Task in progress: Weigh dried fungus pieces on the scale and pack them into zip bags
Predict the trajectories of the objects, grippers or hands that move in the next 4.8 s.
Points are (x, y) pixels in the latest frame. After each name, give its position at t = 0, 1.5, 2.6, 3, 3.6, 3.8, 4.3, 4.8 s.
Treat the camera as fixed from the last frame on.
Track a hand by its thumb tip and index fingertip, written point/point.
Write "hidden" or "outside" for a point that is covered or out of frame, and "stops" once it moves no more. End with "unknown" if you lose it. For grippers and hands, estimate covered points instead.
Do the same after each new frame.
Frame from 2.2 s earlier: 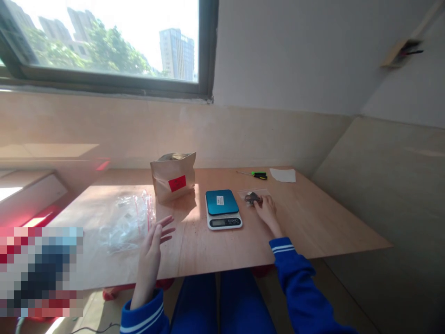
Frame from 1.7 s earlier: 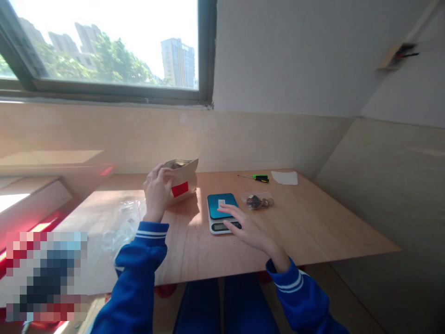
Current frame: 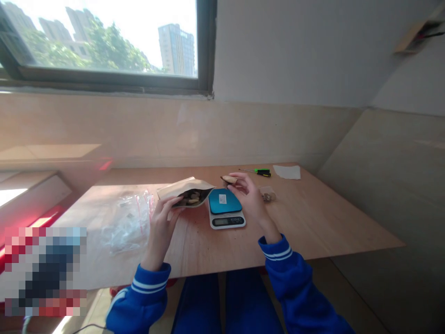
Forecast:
bunch of dried fungus pieces: (229, 180) (226, 196) (226, 196) (220, 199) (227, 198) stops
left hand: (180, 207)/(182, 198) (183, 212)/(184, 199) (179, 193)/(178, 184) (179, 196)/(179, 186) (178, 194)/(177, 185) (176, 193)/(175, 184) (183, 208)/(185, 197) (188, 212)/(190, 203)

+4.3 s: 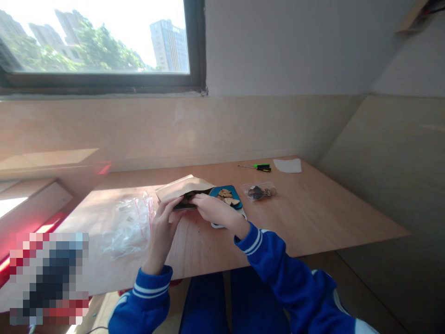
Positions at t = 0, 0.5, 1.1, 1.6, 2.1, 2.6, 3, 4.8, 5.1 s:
left hand: (182, 209)/(183, 197) (186, 213)/(189, 203) (180, 203)/(180, 192) (181, 203)/(179, 192) (184, 210)/(184, 198) (180, 224)/(182, 213) (181, 225)/(183, 214) (183, 222)/(186, 212) (182, 222)/(185, 212)

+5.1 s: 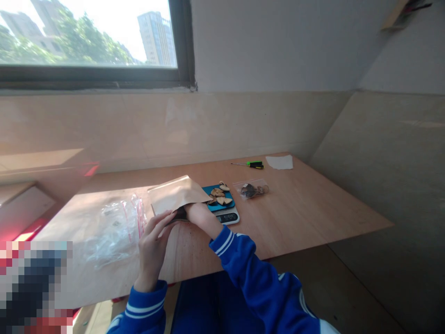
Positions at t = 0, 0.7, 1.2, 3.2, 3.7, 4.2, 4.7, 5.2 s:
brown paper pouch with red label: (178, 196) (178, 197) (180, 195) (165, 179) stops
clear zip bag with red seal: hidden hidden hidden hidden (119, 239) (119, 240) (156, 243) (177, 236)
oval dried fungus slice: hidden hidden hidden hidden (216, 193) (254, 216) stops
left hand: (172, 225)/(175, 214) (168, 222)/(169, 212) (160, 209)/(160, 202) (131, 230)/(132, 230) (135, 239)/(139, 235) (130, 234)/(132, 232) (151, 242)/(147, 228) (152, 241)/(151, 227)

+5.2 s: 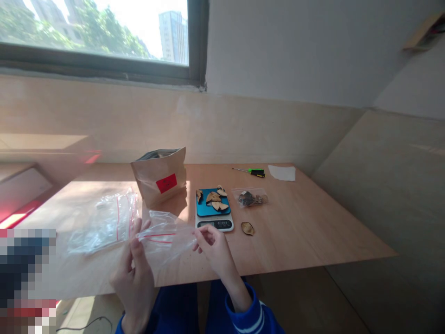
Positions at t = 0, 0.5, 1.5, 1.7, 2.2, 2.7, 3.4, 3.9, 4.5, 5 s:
clear zip bag with red seal: (164, 238) (165, 217) (179, 221) (182, 223) (179, 222) (180, 223) (175, 223) (172, 225) (175, 228) (184, 258)
bunch of dried fungus pieces: (214, 199) (214, 199) (211, 197) (202, 197) (209, 199) (183, 218) (175, 219) (169, 226) (171, 228) (181, 269)
left hand: (136, 241)/(139, 225) (152, 219)/(150, 206) (167, 217)/(171, 216) (173, 216)/(172, 211) (167, 218)/(171, 219) (166, 219)/(166, 215) (159, 220)/(163, 211) (151, 223)/(158, 212) (157, 219)/(165, 209) (177, 228)/(188, 222)
right hand: (192, 231)/(191, 237) (219, 212)/(213, 196) (217, 200)/(214, 200) (205, 196)/(202, 192) (211, 205)/(207, 199) (198, 193)/(195, 187) (187, 194)/(186, 185) (220, 194)/(218, 187) (199, 196)/(191, 187) (197, 227)/(195, 222)

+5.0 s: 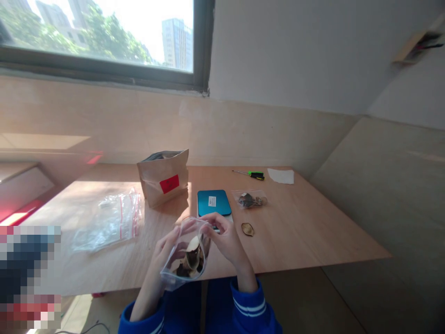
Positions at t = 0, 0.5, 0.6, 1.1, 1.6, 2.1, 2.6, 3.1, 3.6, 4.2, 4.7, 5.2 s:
clear zip bag with red seal: (188, 255) (208, 238) (206, 244) (212, 242) (211, 243) (211, 243) (205, 241) (204, 241) (205, 243) (199, 253) stops
bunch of dried fungus pieces: (190, 260) (210, 242) (209, 247) (213, 245) (213, 247) (213, 246) (207, 244) (206, 244) (207, 245) (199, 257) stops
left hand: (181, 226)/(191, 222) (180, 227)/(186, 227) (175, 227)/(180, 227) (181, 223)/(188, 220) (185, 228)/(185, 227) (188, 227)/(186, 223) (175, 228)/(175, 228) (175, 228)/(174, 224) (176, 230)/(176, 230) (187, 238)/(188, 238) (196, 239)/(196, 238) (196, 241)/(198, 245)
right hand: (201, 226)/(198, 221) (240, 217)/(232, 217) (238, 219)/(230, 220) (248, 222)/(238, 219) (247, 221)/(238, 222) (245, 221)/(236, 222) (238, 222)/(231, 223) (236, 222)/(228, 222) (236, 220)/(229, 223) (198, 238)/(196, 242) (208, 233)/(203, 242) (208, 233)/(202, 246)

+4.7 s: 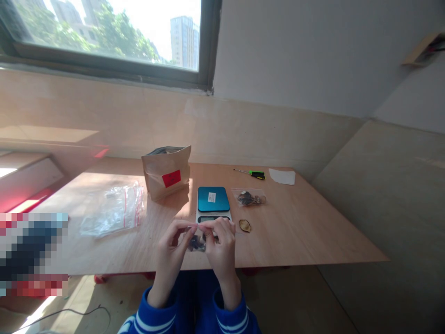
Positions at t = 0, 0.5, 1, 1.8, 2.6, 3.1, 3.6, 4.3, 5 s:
left hand: (194, 230)/(194, 229) (194, 231)/(195, 235) (188, 229)/(188, 229) (185, 229)/(186, 227) (191, 230)/(192, 232) (187, 227)/(188, 229) (188, 227)/(188, 229) (183, 224)/(180, 226) (186, 229)/(186, 229)
right hand: (205, 224)/(201, 233) (205, 225)/(199, 237) (203, 225)/(199, 233) (205, 227)/(199, 236) (205, 225)/(198, 233) (199, 228)/(198, 231) (208, 225)/(200, 233) (213, 226)/(208, 230) (205, 228)/(203, 221)

